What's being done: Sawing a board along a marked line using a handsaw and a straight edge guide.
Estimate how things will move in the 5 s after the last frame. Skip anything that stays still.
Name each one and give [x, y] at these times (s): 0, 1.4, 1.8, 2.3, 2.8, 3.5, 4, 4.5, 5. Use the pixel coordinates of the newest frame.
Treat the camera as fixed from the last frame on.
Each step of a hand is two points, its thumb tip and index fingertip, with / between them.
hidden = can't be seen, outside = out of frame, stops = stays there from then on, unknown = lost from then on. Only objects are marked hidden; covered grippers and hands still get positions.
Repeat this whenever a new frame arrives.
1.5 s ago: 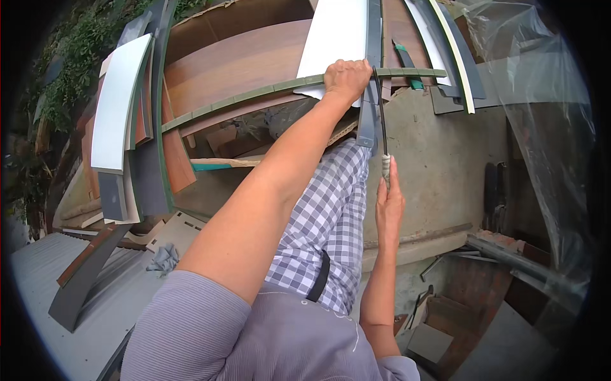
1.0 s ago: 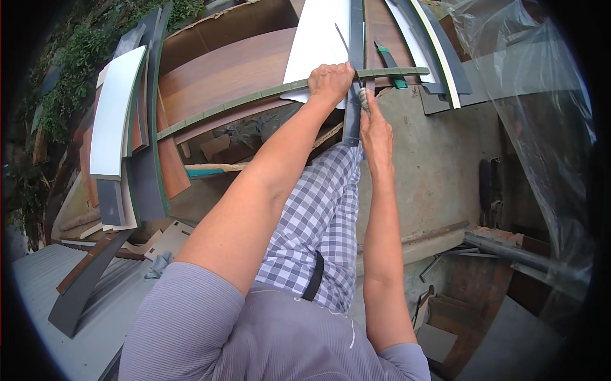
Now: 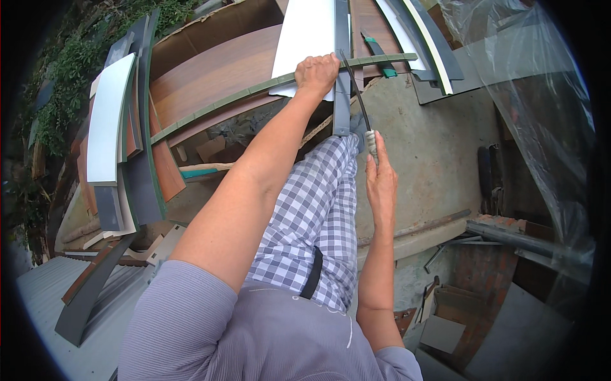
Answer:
handsaw with wrapped handle: [368, 121] [363, 113] [348, 75] [362, 117] [346, 75] [352, 80] [356, 107] [350, 79] [359, 120]
right hand: [370, 158]/[380, 133] [369, 148]/[376, 124] [355, 107]/[361, 85] [367, 155]/[374, 130] [352, 108]/[357, 86] [358, 109]/[364, 87] [361, 140]/[370, 116] [356, 111]/[361, 90] [362, 157]/[371, 134]

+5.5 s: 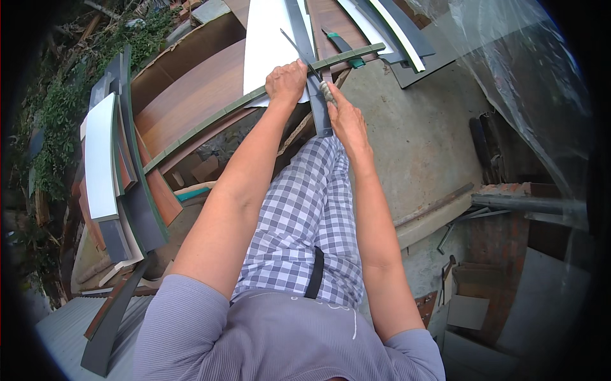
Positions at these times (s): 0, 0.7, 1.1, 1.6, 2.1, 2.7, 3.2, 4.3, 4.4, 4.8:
handsaw with wrapped handle: [318, 78] [363, 142] [375, 144] [325, 119] [320, 110] [328, 125] [299, 74] [310, 97] [320, 116] [325, 124]
left hand: [301, 62]/[295, 74] [299, 60]/[293, 69] [258, 63]/[253, 65] [289, 67]/[283, 77] [287, 71]/[282, 79] stops
right hand: [332, 105]/[333, 84] [358, 179]/[367, 160] [362, 185]/[379, 162] [336, 156]/[339, 130] [333, 144]/[334, 119] [340, 162]/[340, 136] [315, 102]/[313, 79] [326, 130]/[325, 105] [334, 151]/[335, 124] [339, 161]/[341, 134]

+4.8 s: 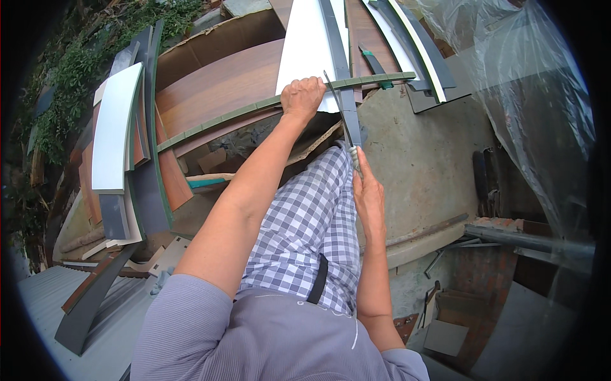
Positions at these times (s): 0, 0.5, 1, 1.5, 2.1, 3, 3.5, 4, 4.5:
handsaw with wrapped handle: [348, 136] [342, 126] [345, 128] [350, 124] [350, 128] [332, 136] [325, 102] [331, 126] [334, 146]
left hand: [319, 80]/[312, 88] [316, 79]/[310, 88] [318, 81]/[312, 87] [328, 78]/[321, 81] [292, 76]/[286, 86] stops
right hand: [356, 174]/[362, 149] [350, 162]/[353, 137] [351, 164]/[358, 138] [354, 159]/[363, 134] [350, 163]/[361, 140] [331, 176]/[342, 149] [329, 138]/[337, 111] [335, 164]/[342, 138] [335, 186]/[343, 161]

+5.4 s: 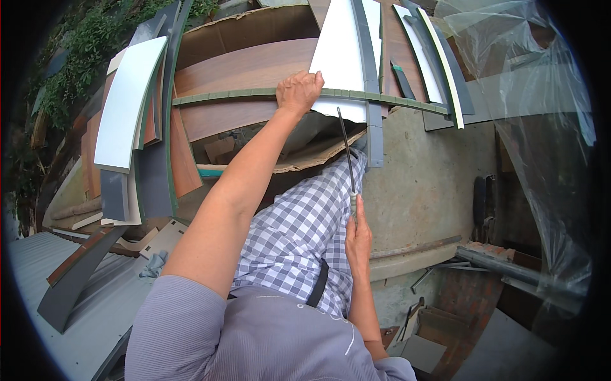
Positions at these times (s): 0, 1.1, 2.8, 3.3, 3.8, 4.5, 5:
handsaw with wrapped handle: [352, 180] [344, 104] [346, 109] [345, 94] [343, 106] [344, 120] [340, 145]
long green notched board strip: [310, 92] [314, 92] [317, 105] [315, 89] [312, 85] stops
right hand: [351, 219]/[362, 196] [341, 140]/[350, 115] [338, 144]/[351, 117] [339, 130]/[350, 104] [340, 142]/[351, 115] [341, 158]/[352, 131] [336, 183]/[348, 157]

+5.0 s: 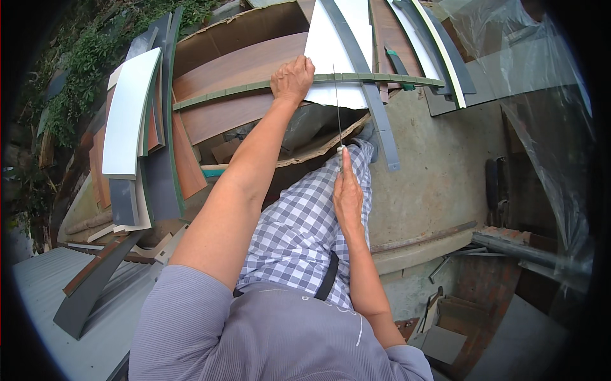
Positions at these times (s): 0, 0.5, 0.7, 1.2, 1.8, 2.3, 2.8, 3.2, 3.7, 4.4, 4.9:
handsaw with wrapped handle: [340, 135] [336, 85] [338, 130] [335, 85] [340, 114] [338, 136] [338, 97] [341, 127] [337, 122] [337, 105] [339, 91]
right hand: [339, 173]/[348, 147] [338, 122]/[345, 96] [338, 170]/[346, 143] [339, 121]/[344, 95] [341, 152]/[347, 124] [339, 174]/[346, 146] [339, 134]/[346, 107] [342, 168]/[350, 138] [337, 163]/[346, 135] [338, 146]/[345, 117] [341, 129]/[348, 102]

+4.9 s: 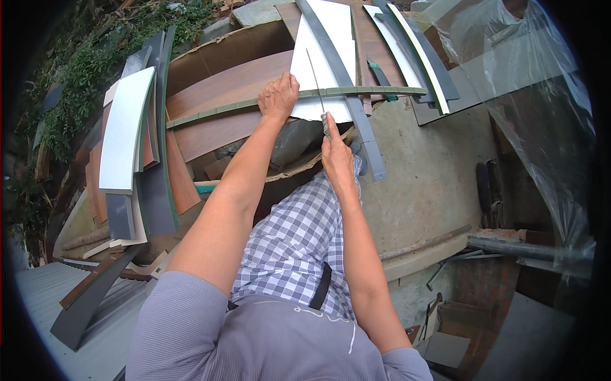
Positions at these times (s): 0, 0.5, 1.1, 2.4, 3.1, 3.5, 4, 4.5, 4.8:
handsaw with wrapped handle: [322, 106] [331, 157] [328, 153] [319, 112] [320, 103] [328, 140] [322, 134] [316, 93] [317, 137]
long green notched board strip: [294, 95] [292, 95] [291, 95] [292, 96] [295, 96] [290, 94] [290, 93] [293, 91] [188, 117]
right hand: [325, 142]/[330, 115] [333, 193]/[339, 167] [329, 188]/[336, 161] [323, 151]/[329, 123] [321, 138]/[327, 113] [332, 177]/[337, 150] [326, 173]/[332, 144] [323, 125]/[325, 101] [322, 171]/[326, 145]

